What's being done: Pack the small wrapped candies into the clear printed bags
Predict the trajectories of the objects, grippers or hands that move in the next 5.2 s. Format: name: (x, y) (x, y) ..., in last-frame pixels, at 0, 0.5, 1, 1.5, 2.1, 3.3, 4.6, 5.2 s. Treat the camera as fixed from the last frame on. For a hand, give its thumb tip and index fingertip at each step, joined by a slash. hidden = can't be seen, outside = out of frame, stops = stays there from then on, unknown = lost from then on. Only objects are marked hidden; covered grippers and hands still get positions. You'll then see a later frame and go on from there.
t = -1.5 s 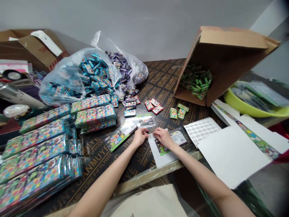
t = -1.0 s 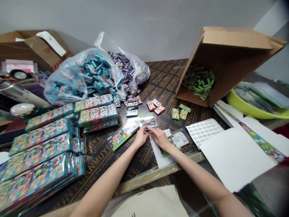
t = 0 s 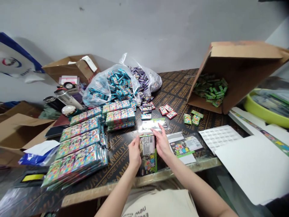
clear printed candy bag: (148, 154) (145, 158) (146, 160) (149, 160) (143, 163) (145, 142) (140, 164) (127, 142)
left hand: (141, 137)/(144, 135) (140, 142)/(141, 141) (141, 144)/(141, 145) (141, 148)/(145, 145) (137, 150)/(141, 149) (134, 151)/(127, 138) (141, 149)/(137, 149) (134, 147)/(138, 139)
right hand: (155, 131)/(159, 123) (149, 139)/(156, 123) (149, 140)/(154, 120) (151, 149)/(151, 136) (140, 148)/(138, 121) (153, 141)/(159, 119) (136, 145)/(142, 145) (156, 131)/(155, 118)

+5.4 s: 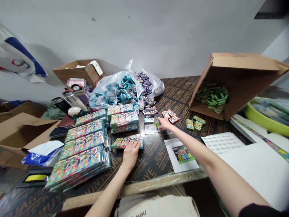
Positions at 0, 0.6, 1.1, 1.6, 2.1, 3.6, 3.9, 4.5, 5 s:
clear printed candy bag: (154, 128) (153, 151) (152, 169) (149, 158) (150, 165) (153, 160) (153, 163) (155, 165) (156, 167)
left hand: (137, 148)/(142, 143) (141, 136)/(154, 134) (150, 154)/(165, 158) (149, 157)/(157, 150) (155, 168)/(158, 153) (148, 152)/(149, 146) (147, 147)/(148, 145) (152, 150)/(153, 151) (152, 161)/(155, 159)
right hand: (158, 128)/(159, 122) (158, 144)/(159, 143) (154, 149)/(151, 149) (156, 142)/(159, 131) (158, 166)/(153, 147) (159, 139)/(155, 139) (159, 145)/(156, 143) (159, 148)/(157, 148) (163, 157)/(159, 153)

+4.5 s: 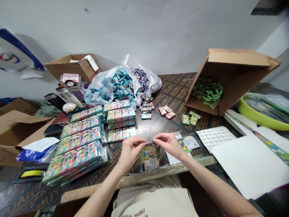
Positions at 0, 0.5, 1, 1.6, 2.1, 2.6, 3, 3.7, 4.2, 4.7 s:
clear printed candy bag: (150, 156) (151, 158) (152, 159) (135, 145) (136, 140) (133, 142) (132, 145) (132, 147) (130, 145) (127, 150)
blue wrapped candy: (146, 116) (146, 116) (146, 116) (146, 116) (142, 122) (151, 132) (153, 140) (150, 142) hidden hidden
left hand: (147, 143)/(148, 144) (148, 153)/(151, 151) (147, 156)/(148, 157) (120, 149)/(119, 148) (141, 137)/(137, 128) (147, 138)/(147, 134) (144, 151)/(142, 131) (143, 157)/(142, 134) (141, 151)/(136, 131) (138, 157)/(139, 138)
right hand: (154, 141)/(152, 141) (159, 149)/(154, 145) (160, 149)/(154, 147) (145, 133)/(145, 128) (144, 120)/(146, 124) (154, 141)/(152, 125) (157, 150)/(152, 130) (155, 153)/(149, 130) (149, 138)/(147, 125) (142, 114)/(145, 107)

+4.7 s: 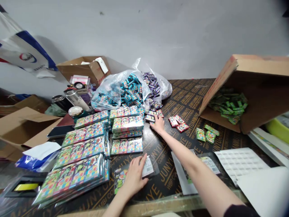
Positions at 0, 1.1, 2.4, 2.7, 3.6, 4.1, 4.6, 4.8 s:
clear printed candy bag: (133, 173) (136, 179) (132, 177) (132, 177) (147, 169) (137, 176) (139, 182) (141, 179)
purple wrapped candy: (151, 119) (163, 168) hidden hidden hidden hidden hidden hidden
red wrapped candy: (182, 128) (182, 128) (163, 162) (158, 162) (158, 160) (152, 165) hidden hidden
green wrapped candy: (200, 134) (200, 134) (200, 134) (200, 134) (200, 134) (178, 143) (160, 167) (160, 166)
left hand: (145, 180)/(147, 155) (147, 183)/(146, 154) (165, 167)/(161, 164) (159, 166)/(156, 168) (151, 173)/(146, 149) (150, 176)/(150, 154) (145, 186)/(146, 157) (148, 185)/(144, 155)
right hand: (151, 124)/(155, 116) (165, 181)/(158, 155) (170, 156)/(159, 155) (164, 180)/(162, 153) (175, 158)/(174, 141) (182, 155)/(180, 133) (163, 184)/(156, 158) (165, 186)/(157, 159)

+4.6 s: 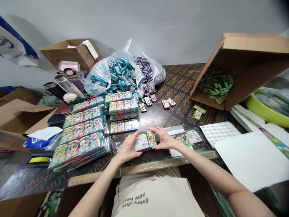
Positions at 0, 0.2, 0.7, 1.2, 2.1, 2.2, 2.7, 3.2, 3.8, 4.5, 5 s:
clear printed candy bag: (133, 145) (134, 143) (147, 142) (148, 147) (152, 147) (152, 147) (152, 146) (151, 146) (149, 148) (142, 144) (141, 139)
left hand: (140, 151)/(139, 130) (142, 150)/(138, 128) (143, 130)/(142, 125) (142, 130)/(142, 128) (148, 133)/(149, 134) (148, 133)/(151, 133) (147, 131)/(151, 132) (146, 132)/(148, 132) (146, 134)/(147, 133) (140, 139)/(141, 128) (148, 146)/(152, 139)
right hand: (154, 148)/(147, 129) (155, 148)/(148, 129) (152, 120)/(160, 113) (152, 128)/(152, 123) (162, 129)/(156, 126) (170, 122)/(166, 118) (173, 128)/(171, 127) (174, 126)/(173, 127) (144, 130)/(149, 129) (177, 126)/(177, 125) (177, 128)/(175, 127)

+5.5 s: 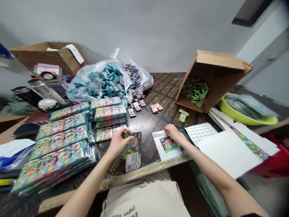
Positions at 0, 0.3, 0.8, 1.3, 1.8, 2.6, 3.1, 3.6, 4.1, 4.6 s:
clear printed candy bag: (133, 151) (137, 148) (139, 152) (140, 151) (137, 153) (109, 134) (108, 133) (108, 133) hidden hidden
left hand: (134, 137)/(132, 133) (132, 137)/(132, 134) (135, 139)/(136, 138) (131, 141)/(132, 140) (137, 140)/(133, 135) (129, 136)/(126, 126) (152, 141)/(152, 131) (150, 141)/(152, 131) unknown
right hand: (167, 131)/(165, 133) (161, 126)/(161, 122) (143, 132)/(140, 126) (131, 137)/(135, 136) (133, 133)/(135, 129) (179, 126)/(179, 125) (189, 118)/(193, 115) (176, 115)/(178, 108) (237, 107)/(242, 107) (243, 104)/(245, 106)

